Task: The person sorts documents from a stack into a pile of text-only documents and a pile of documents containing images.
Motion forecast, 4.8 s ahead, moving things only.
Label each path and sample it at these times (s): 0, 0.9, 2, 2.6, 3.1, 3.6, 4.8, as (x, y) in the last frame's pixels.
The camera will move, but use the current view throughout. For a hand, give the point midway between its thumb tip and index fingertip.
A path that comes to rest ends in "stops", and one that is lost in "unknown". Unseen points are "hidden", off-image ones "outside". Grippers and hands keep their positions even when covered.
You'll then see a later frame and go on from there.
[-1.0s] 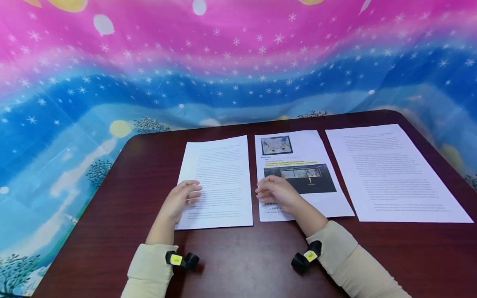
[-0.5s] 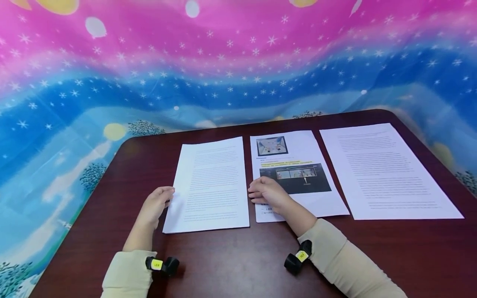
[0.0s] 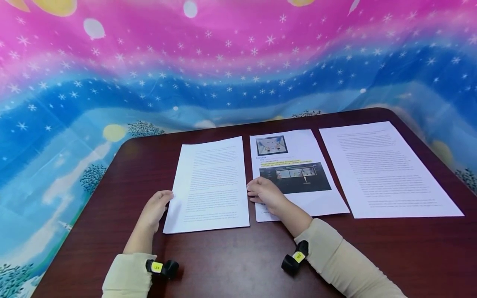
white text-only sheet: (210, 184) (208, 185) (209, 186) (207, 182) (208, 184) (212, 183) (239, 176)
left hand: (174, 193) (174, 194) (170, 195) (170, 194) (173, 193) (174, 193) (199, 188)
right hand: (250, 187) (243, 188) (245, 192) (244, 189) (244, 190) (249, 188) (280, 183)

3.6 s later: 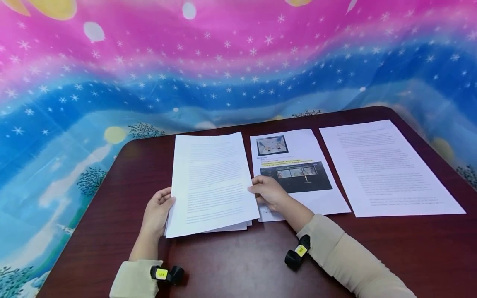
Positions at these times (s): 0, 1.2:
white text-only sheet: (212, 183) (239, 176)
left hand: (175, 194) (200, 188)
right hand: (250, 188) (281, 183)

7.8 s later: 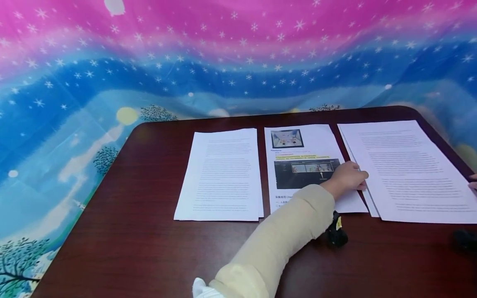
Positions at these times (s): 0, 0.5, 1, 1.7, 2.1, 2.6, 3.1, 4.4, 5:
left hand: (368, 172) (366, 172) (356, 165) (338, 160) (326, 161) (303, 164) (276, 165) (229, 174) (198, 178)

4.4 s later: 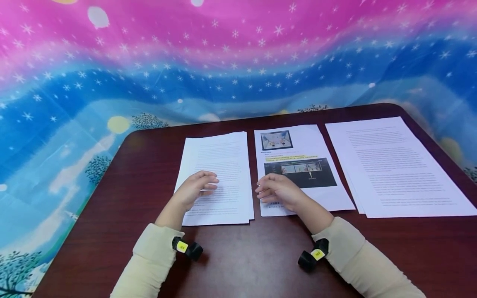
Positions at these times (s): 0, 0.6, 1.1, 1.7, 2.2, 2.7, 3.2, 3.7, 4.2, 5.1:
white text-only sheet: (212, 177) (212, 177) (212, 177) (211, 179) (211, 179) (211, 179) (210, 176) (209, 178) (213, 175) (236, 169)
left hand: (217, 177) (189, 182) (176, 184) (178, 186) (177, 186) (175, 184) (173, 184) (173, 186) (173, 183) (196, 178)
right hand: (262, 185) (256, 187) (254, 187) (253, 184) (248, 185) (245, 189) (245, 187) (245, 187) (251, 185) (278, 180)

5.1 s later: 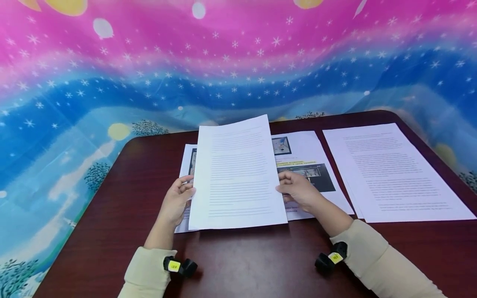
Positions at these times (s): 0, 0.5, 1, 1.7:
white text-only sheet: (236, 174) (249, 173) (261, 172) (282, 170)
left hand: (196, 183) (208, 182) (220, 180) (240, 176)
right hand: (277, 184) (290, 185) (303, 185) (324, 184)

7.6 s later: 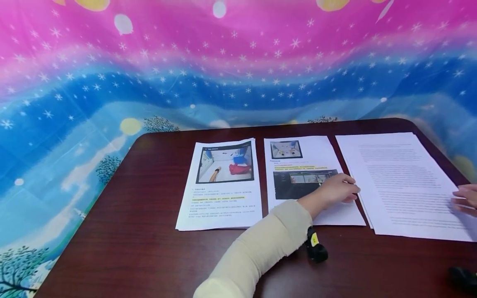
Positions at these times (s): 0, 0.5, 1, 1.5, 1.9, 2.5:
left hand: (362, 187) (342, 178) (318, 176) (300, 176) (277, 177) (244, 183)

